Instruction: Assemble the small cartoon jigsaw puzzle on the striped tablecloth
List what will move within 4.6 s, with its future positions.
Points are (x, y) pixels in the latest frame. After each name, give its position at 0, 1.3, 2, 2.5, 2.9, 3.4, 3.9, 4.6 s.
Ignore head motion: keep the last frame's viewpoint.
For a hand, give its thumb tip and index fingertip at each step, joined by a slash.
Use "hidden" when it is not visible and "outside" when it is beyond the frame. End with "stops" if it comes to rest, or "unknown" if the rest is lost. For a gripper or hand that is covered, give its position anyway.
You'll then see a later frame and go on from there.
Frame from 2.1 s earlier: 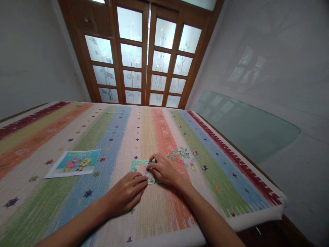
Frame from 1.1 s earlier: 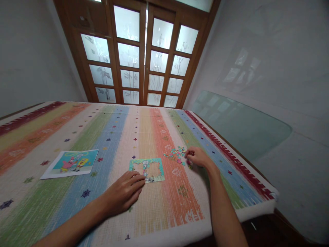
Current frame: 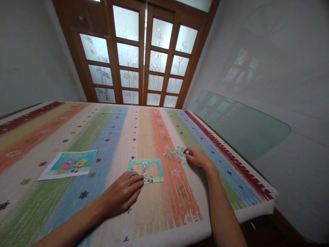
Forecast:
small jigsaw piece with dark and teal print: hidden hidden hidden hidden hidden (176, 148) (157, 162) (153, 173)
right hand: (187, 156)/(184, 155) (189, 153)/(186, 150) (194, 155)/(187, 155) (189, 154)/(186, 154) (184, 151)/(182, 149) (177, 148)/(175, 146) (157, 160)/(154, 160) (156, 173)/(151, 175)

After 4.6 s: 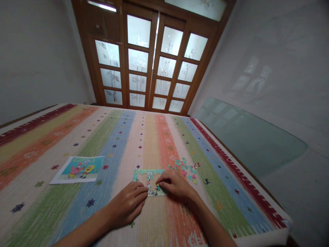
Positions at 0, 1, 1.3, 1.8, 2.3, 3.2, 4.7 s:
left hand: (143, 200)/(152, 198) (142, 201)/(152, 198) (142, 200)/(152, 197) (143, 201)/(153, 198) (146, 201)/(152, 197) (140, 210)/(149, 198) (141, 210)/(150, 199)
right hand: (160, 185)/(155, 187) (160, 189)/(156, 187) (160, 189)/(157, 188) (159, 195)/(155, 193) (177, 193)/(172, 191) (189, 182)/(187, 177) (192, 168)/(188, 165)

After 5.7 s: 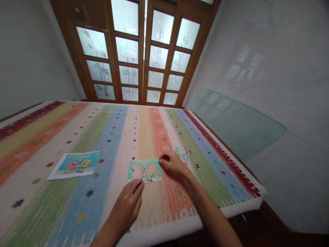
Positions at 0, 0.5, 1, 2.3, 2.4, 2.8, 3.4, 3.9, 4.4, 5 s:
small jigsaw piece with pale cartoon print: (160, 161) (146, 172) (146, 173) (148, 176) stops
small yellow jigsaw piece: hidden hidden hidden hidden hidden (188, 154) (187, 155) (174, 158) (149, 172) (149, 173)
right hand: (161, 162)/(159, 162) (147, 175)/(145, 174) (148, 175)/(146, 174) (174, 164)/(171, 161) (173, 163)/(170, 161) (190, 156)/(186, 149) (188, 157)/(188, 157) (175, 158)/(174, 159) (150, 174)/(149, 175) (151, 174)/(147, 175)

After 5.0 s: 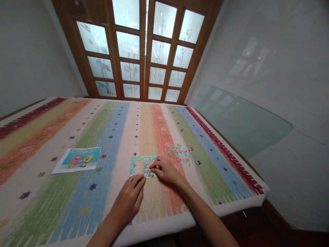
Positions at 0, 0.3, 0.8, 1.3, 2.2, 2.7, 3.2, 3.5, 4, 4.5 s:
small yellow and teal jigsaw piece: hidden hidden hidden hidden (177, 151) (159, 163) (150, 164) stops
right hand: (152, 170)/(149, 171) (153, 169)/(151, 171) (175, 158)/(173, 158) (194, 158)/(190, 157) (177, 151)/(178, 152) (158, 164)/(158, 163) (151, 165)/(149, 165) (152, 165)/(150, 165) (168, 158)/(166, 159) (196, 159)/(188, 158)

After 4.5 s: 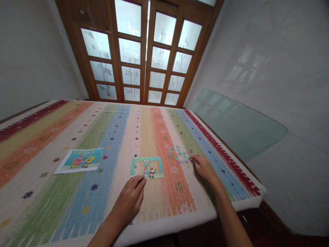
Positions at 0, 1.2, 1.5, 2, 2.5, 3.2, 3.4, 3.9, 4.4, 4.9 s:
small teal jigsaw piece: hidden hidden hidden hidden hidden (179, 148) (179, 148) (179, 148) (178, 146) (150, 165)
right hand: (195, 161)/(188, 160) (192, 162)/(186, 159) (190, 163)/(185, 160) (187, 159)/(184, 158) (186, 158)/(185, 157) (185, 160)/(183, 159) (184, 162)/(181, 162) (183, 152)/(182, 152) (179, 148)/(178, 149) (153, 167)/(150, 166)

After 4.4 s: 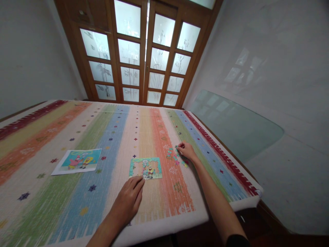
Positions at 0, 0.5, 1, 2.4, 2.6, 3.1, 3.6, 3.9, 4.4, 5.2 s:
small teal jigsaw piece: (177, 147) (149, 165) (148, 166) (148, 165) (147, 164) (147, 162) (148, 164) (148, 164) (148, 164) hidden
small turquoise jigsaw piece: hidden hidden hidden hidden hidden hidden hidden hidden (191, 158) (173, 159)
left hand: (141, 190)/(148, 181) (141, 189)/(149, 180) (141, 189)/(149, 180) (141, 189)/(149, 180) (141, 189)/(149, 180) (141, 189)/(148, 181) (141, 190)/(148, 181) (141, 190)/(147, 181) (142, 188)/(149, 184) (143, 176)/(149, 169)
right hand: (178, 148)/(177, 149) (152, 167)/(149, 167) (147, 168)/(149, 168) (148, 169)/(150, 165) (148, 167)/(151, 165) (147, 161)/(151, 161) (180, 143)/(183, 148) (185, 161)/(187, 160) (191, 160)/(190, 159) (175, 162)/(174, 160)

